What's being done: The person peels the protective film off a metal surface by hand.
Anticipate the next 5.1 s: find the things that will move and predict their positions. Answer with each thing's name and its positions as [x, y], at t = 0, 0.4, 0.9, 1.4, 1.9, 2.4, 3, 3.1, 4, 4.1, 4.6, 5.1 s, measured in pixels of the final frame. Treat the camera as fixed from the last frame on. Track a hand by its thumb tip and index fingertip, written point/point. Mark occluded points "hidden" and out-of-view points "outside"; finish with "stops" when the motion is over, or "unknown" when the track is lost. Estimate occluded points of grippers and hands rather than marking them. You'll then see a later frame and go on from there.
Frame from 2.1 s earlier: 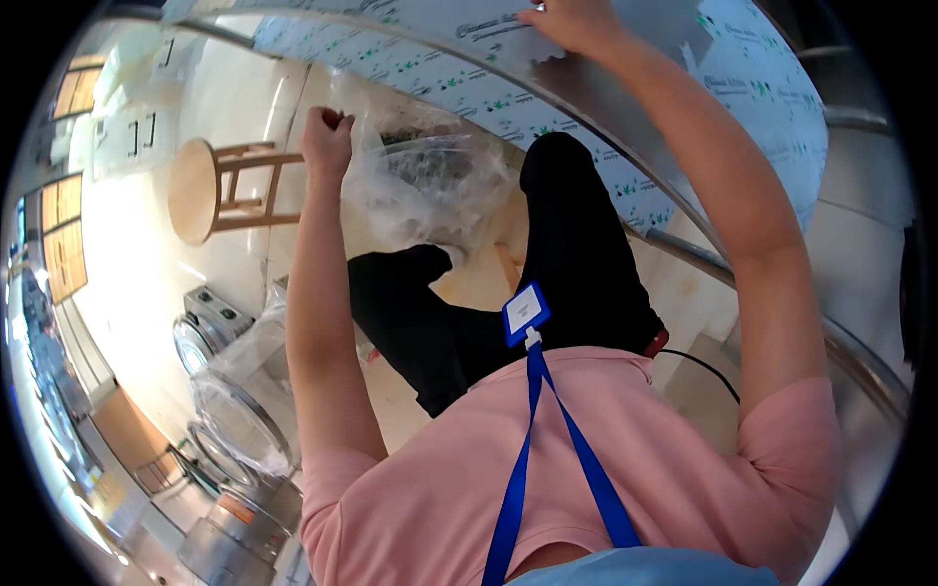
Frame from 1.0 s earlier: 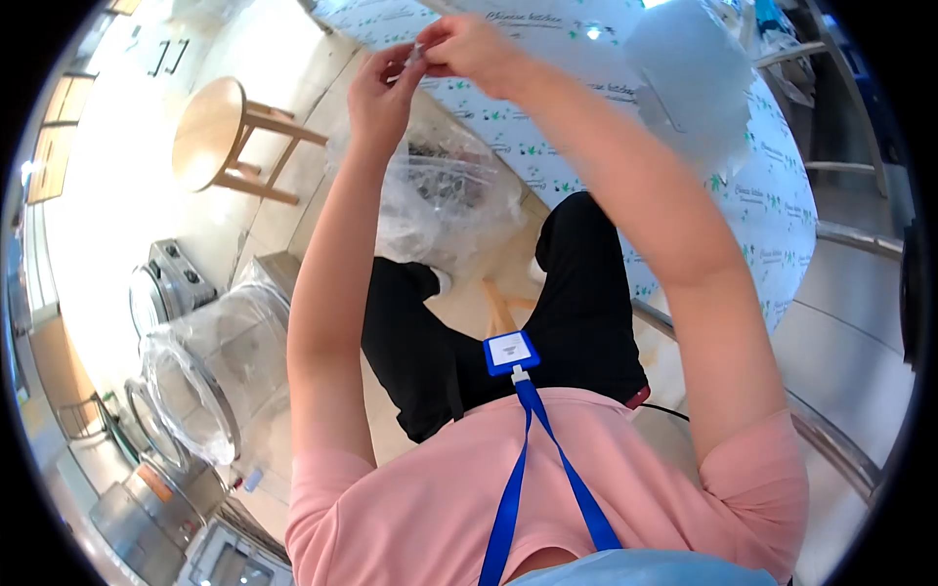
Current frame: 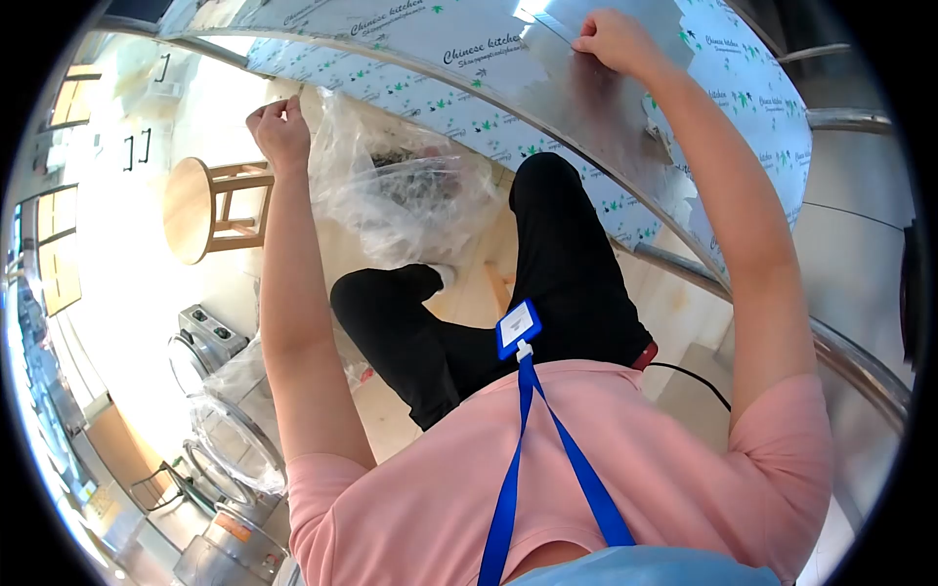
thin metal scraper blade: [554, 26] [552, 33] [575, 58] [554, 82] [524, 116] [505, 112] [495, 106] [495, 105] [480, 97] [477, 94] [465, 87] [452, 79]
left hand: [289, 94]/[281, 103] [303, 85]/[299, 88] [512, 107]/[511, 98] [506, 95]/[499, 93] [492, 103]/[502, 131] [499, 106]/[509, 120] [486, 99]/[496, 113] [485, 97]/[495, 111] [474, 91]/[481, 105] [471, 89]/[477, 102] [456, 83]/[463, 101] [444, 75]/[451, 93]
right hand: [581, 48]/[591, 41] [574, 50]/[584, 46] [564, 52]/[574, 47] [559, 38]/[565, 34] [559, 124]/[558, 115] [549, 126]/[544, 120] [533, 125]/[533, 121] [533, 124]/[532, 120] [517, 118]/[518, 116] [513, 116]/[514, 115] [496, 109]/[496, 107] [484, 99]/[483, 96]

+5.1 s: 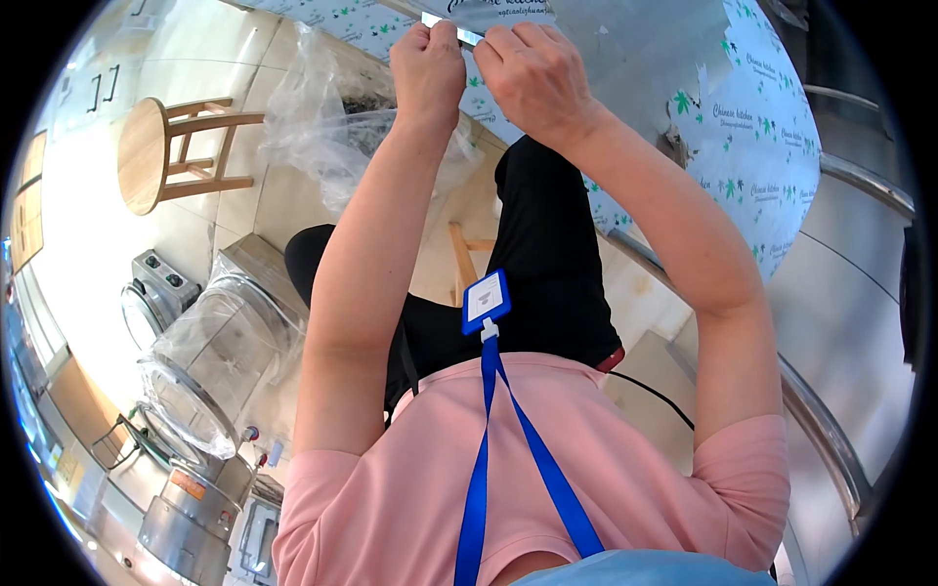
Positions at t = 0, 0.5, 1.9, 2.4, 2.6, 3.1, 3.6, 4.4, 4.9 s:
thin metal scraper blade: [456, 31] [466, 32] [501, 51] [483, 38] [476, 34] [457, 23] [517, 55] [539, 69] [532, 59]
left hand: [446, 24]/[450, 46] [448, 18]/[458, 38] [486, 44]/[500, 62] [476, 32]/[484, 49] [466, 27]/[471, 42] [451, 16]/[454, 30] [499, 45]/[506, 62] [515, 59]/[519, 74] [516, 52]/[521, 63]
right hand: [492, 61]/[491, 58] [504, 51]/[499, 47] [545, 77]/[535, 65] [526, 64]/[531, 67] [517, 58]/[521, 60] [497, 47]/[500, 48] [564, 66]/[546, 50] [580, 75]/[579, 76] [573, 65]/[573, 68]

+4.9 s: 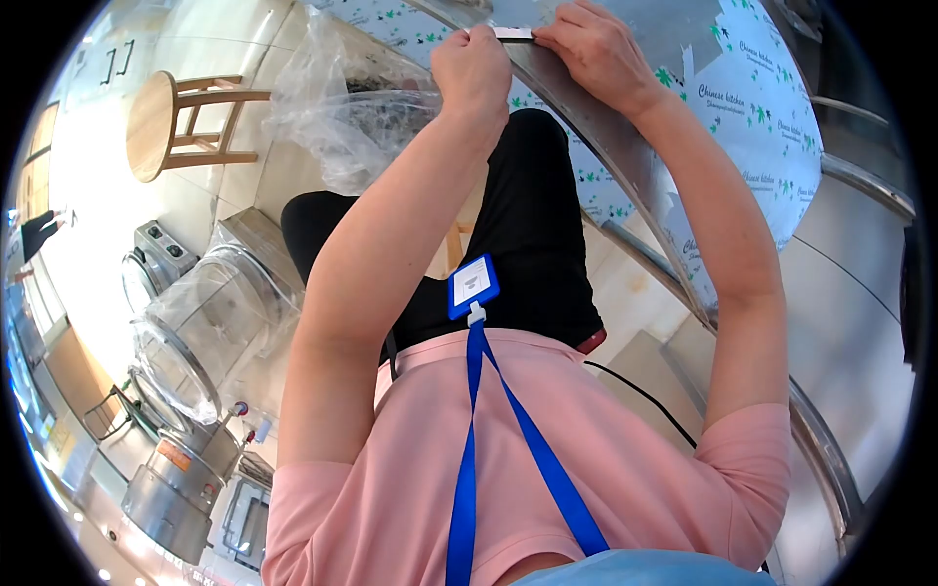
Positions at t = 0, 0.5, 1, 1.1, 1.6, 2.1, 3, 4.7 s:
thin metal scraper blade: [507, 34] [504, 31] [531, 41] [536, 40] [529, 34] [525, 32] [513, 27] hidden
left hand: [492, 27]/[497, 37] [489, 26]/[491, 34] [486, 32]/[493, 41] [487, 34]/[495, 45] [468, 32]/[483, 45] [480, 33]/[490, 46] [476, 23]/[480, 26] [506, 5]/[495, 5]
right hand: [547, 39]/[548, 42] [541, 38]/[542, 39] [571, 45]/[565, 37] [573, 48]/[570, 40] [558, 40]/[561, 37] [553, 36]/[555, 32] [542, 34]/[550, 32] [529, 14]/[538, 9]

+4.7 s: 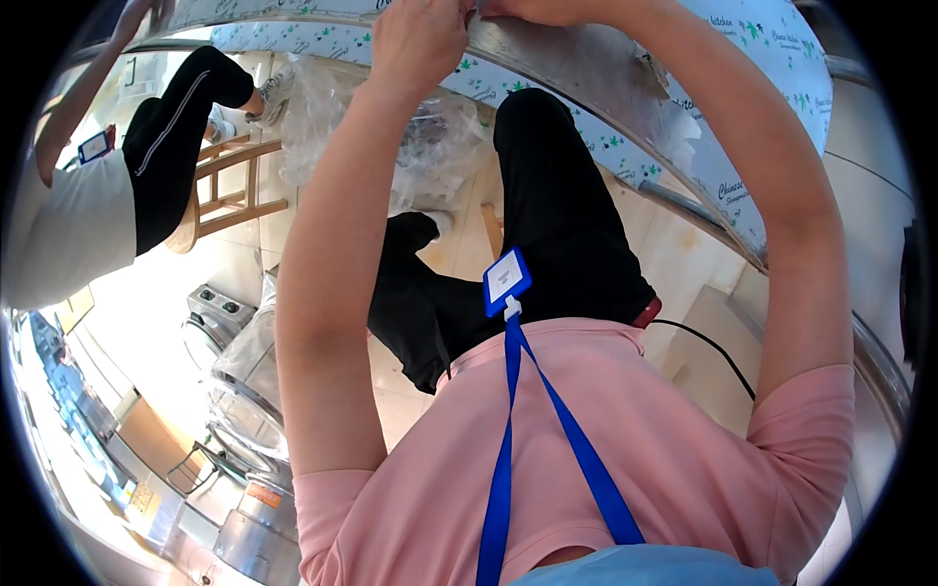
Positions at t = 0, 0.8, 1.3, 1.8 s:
left hand: outside/[446, 2] [458, 4]/[451, 1] outside [406, 10]/[401, 6]
right hand: outside outside [477, 10]/[480, 1] [470, 10]/[476, 10]

